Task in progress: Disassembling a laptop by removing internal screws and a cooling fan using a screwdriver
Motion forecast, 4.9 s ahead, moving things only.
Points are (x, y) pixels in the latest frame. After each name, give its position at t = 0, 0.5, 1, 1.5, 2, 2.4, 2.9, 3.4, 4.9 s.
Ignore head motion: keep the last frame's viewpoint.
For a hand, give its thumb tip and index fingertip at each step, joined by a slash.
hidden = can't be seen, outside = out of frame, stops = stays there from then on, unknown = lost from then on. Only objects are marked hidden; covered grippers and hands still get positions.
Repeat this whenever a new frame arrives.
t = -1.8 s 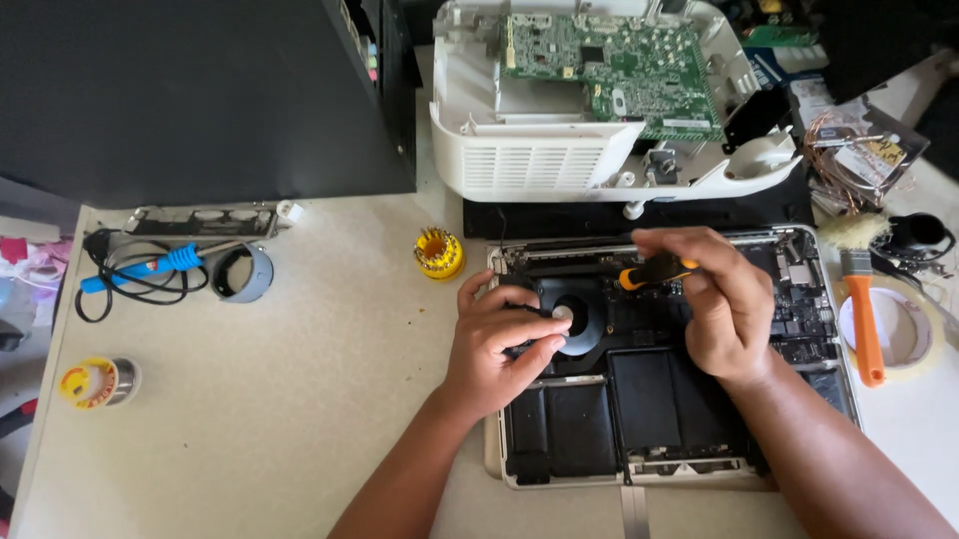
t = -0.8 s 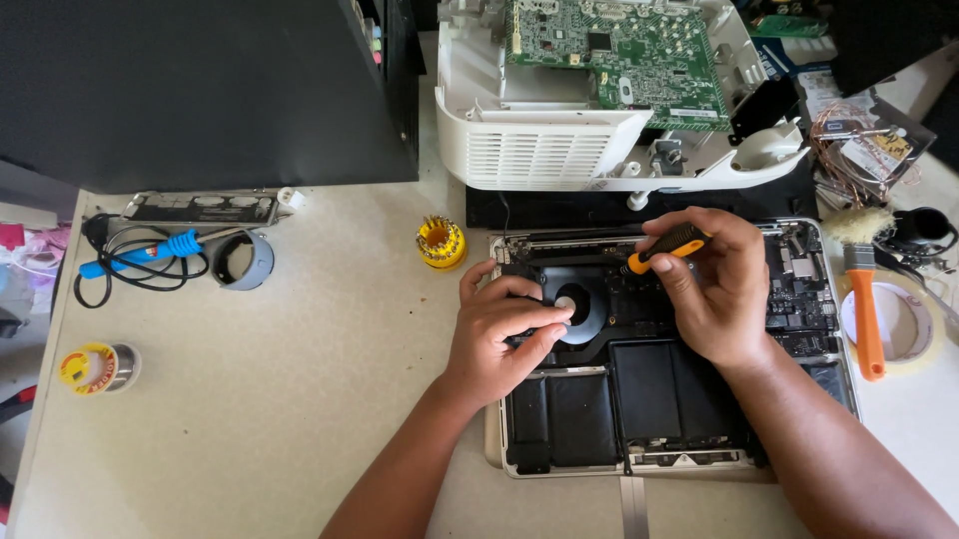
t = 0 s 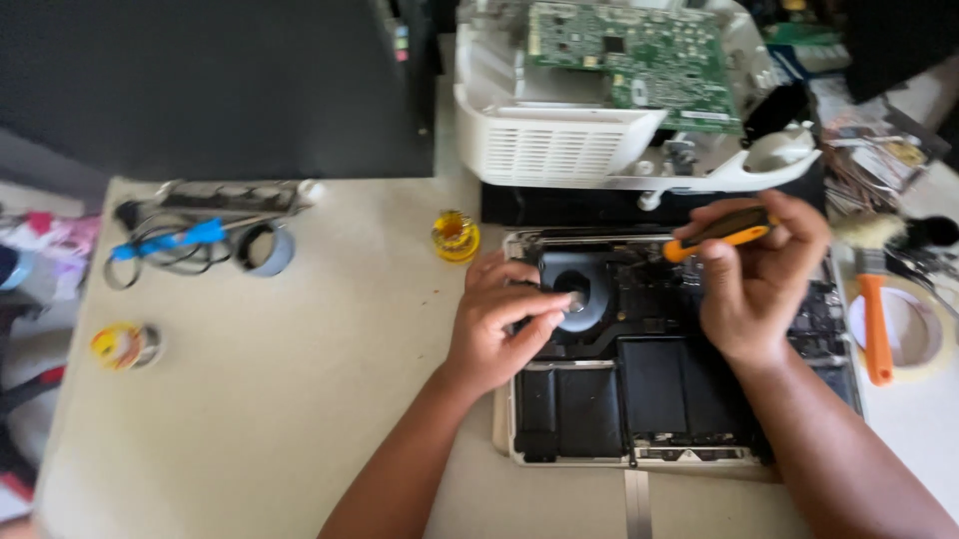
orange and black screwdriver: (710, 238) (694, 242) (666, 271) (656, 277) (668, 266) (676, 261) (685, 259) (669, 253) (660, 253)
black fan cover plate with round hole: (575, 290) (361, 254) (379, 258) stops
left hand: (560, 307)/(567, 301) (329, 263)/(327, 224) (576, 323)/(568, 291) (577, 312)/(570, 310) (421, 292)/(426, 295) (414, 298)/(421, 297) (531, 316)/(528, 309) (574, 337)/(565, 336) (553, 304)/(568, 283)
right hand: (716, 248)/(765, 210) (702, 249)/(747, 211) (670, 294)/(725, 248) (657, 302)/(711, 254) (666, 284)/(725, 241) (672, 279)/(735, 238) (676, 264)/(722, 222) (656, 250)/(693, 207) (659, 238)/(676, 224)

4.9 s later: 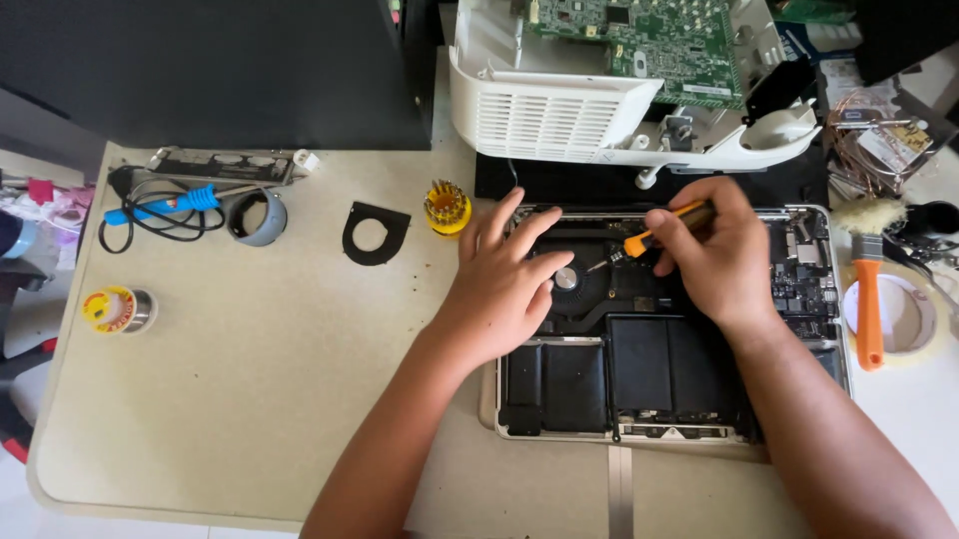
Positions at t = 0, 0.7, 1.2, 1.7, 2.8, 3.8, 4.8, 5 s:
orange and black screwdriver: (656, 235) (593, 375) (577, 383) (579, 382) (627, 347) (609, 335) (696, 230) (664, 231)
opened silver laptop: (668, 322) (668, 322) (668, 322) (668, 322) (668, 322) (668, 322) (671, 343) (665, 344)
left hand: (545, 284)/(562, 263) (529, 250)/(566, 223) (534, 249)/(562, 215) (540, 246)/(559, 216) (566, 281)/(578, 254) (577, 316)/(538, 192) (580, 341)/(528, 212) (551, 306)/(479, 202)
right hand: (655, 219)/(674, 206) (594, 399)/(581, 406) (578, 419)/(557, 418) (569, 426)/(554, 420) (617, 355)/(608, 329) (601, 350)/(597, 325) (683, 245)/(678, 215) (650, 257)/(639, 205)

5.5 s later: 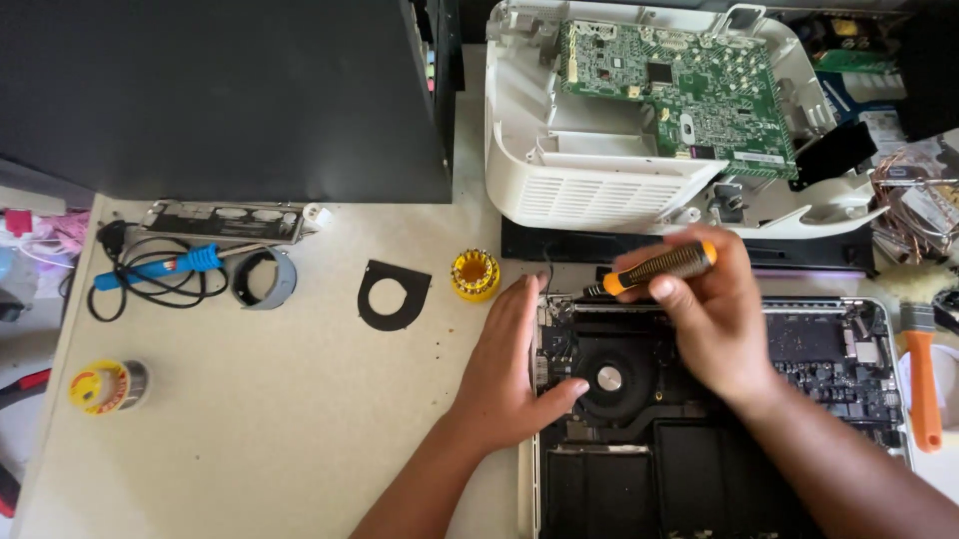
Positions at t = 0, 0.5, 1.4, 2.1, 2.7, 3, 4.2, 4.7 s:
orange and black screwdriver: (653, 271) (635, 284) (602, 304) (572, 306) (595, 311) (587, 314) hidden (698, 306)
right hand: (659, 289)/(673, 243) (643, 300)/(654, 265) (595, 313)/(599, 280) (556, 291)/(600, 283) (604, 323)/(598, 307) (590, 318)/(609, 324) (574, 296)/(583, 313) (674, 319)/(658, 286)

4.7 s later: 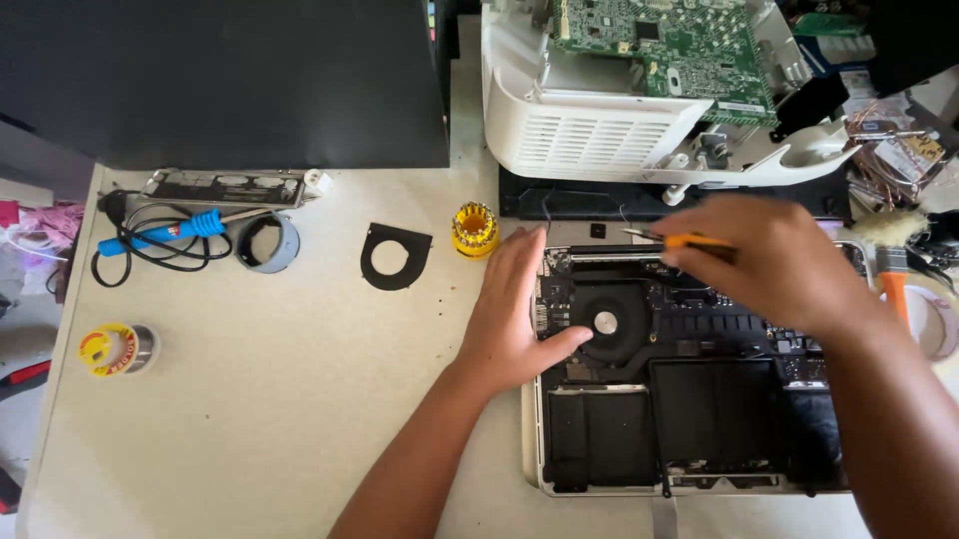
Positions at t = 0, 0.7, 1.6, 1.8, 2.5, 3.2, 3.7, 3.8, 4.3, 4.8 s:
orange and black screwdriver: (692, 244) (729, 315) (711, 317) (714, 317) (757, 249) (756, 250) (803, 220) (826, 208) (780, 226) (777, 225)
left hand: (588, 327)/(541, 234) (597, 361)/(586, 263) (599, 363)/(576, 252) (595, 351)/(577, 253) (595, 338)/(569, 246) (590, 324)/(569, 273) (589, 321)/(570, 272) (584, 318)/(570, 270) stops
right hand: (670, 258)/(654, 229) (715, 332)/(707, 319) (699, 336)/(690, 309) (696, 338)/(697, 321) (737, 265)/(735, 238) (734, 267)/(733, 234) (798, 240)/(825, 177) (824, 214)/(844, 171) (779, 233)/(797, 196) (771, 233)/(793, 196)

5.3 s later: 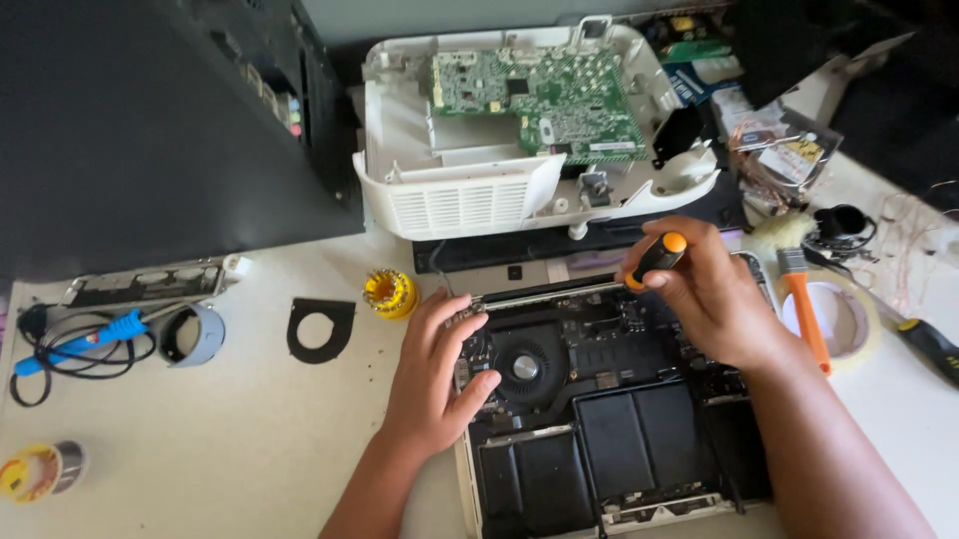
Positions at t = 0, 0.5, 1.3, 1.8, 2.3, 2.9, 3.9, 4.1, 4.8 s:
orange and black screwdriver: (652, 262) (631, 280) (616, 287) (612, 288) (609, 283) (612, 276) (619, 288) (614, 294) (611, 326)
right hand: (654, 276)/(652, 230) (632, 298)/(636, 256) (613, 306)/(622, 254) (628, 291)/(627, 260) (640, 287)/(632, 274) (640, 283)/(629, 246) (613, 317)/(626, 254) (609, 322)/(618, 259) (635, 338)/(625, 321)

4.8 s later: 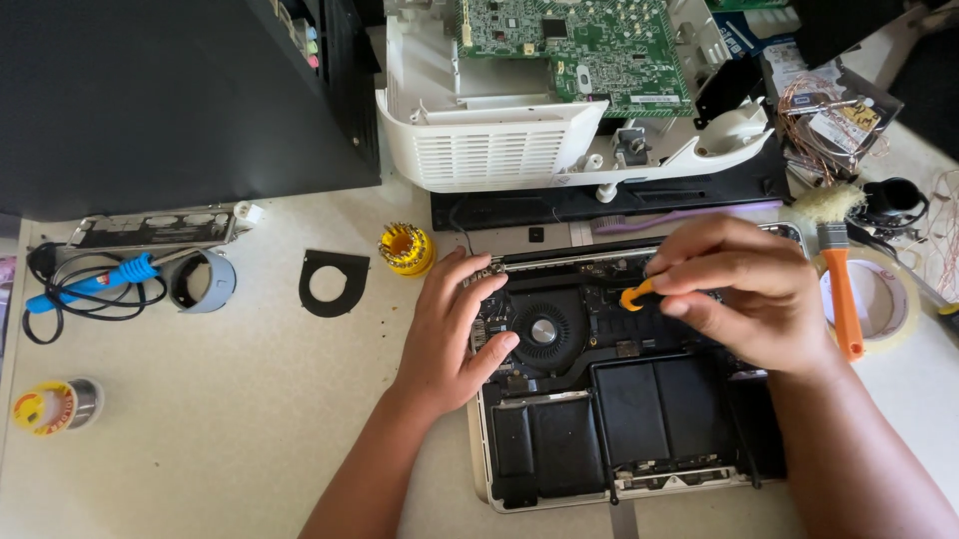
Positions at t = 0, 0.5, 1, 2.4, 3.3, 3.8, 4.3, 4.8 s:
orange and black screwdriver: (644, 292) (654, 283) (643, 290) (647, 289) (682, 227) (679, 256) (690, 275) (693, 268)
right hand: (669, 306)/(659, 287) (668, 303)/(657, 248) (675, 297)/(656, 277) (697, 284)/(664, 280) (669, 266)/(686, 170) (672, 292)/(673, 220) (703, 286)/(695, 258) (705, 252)/(694, 232)

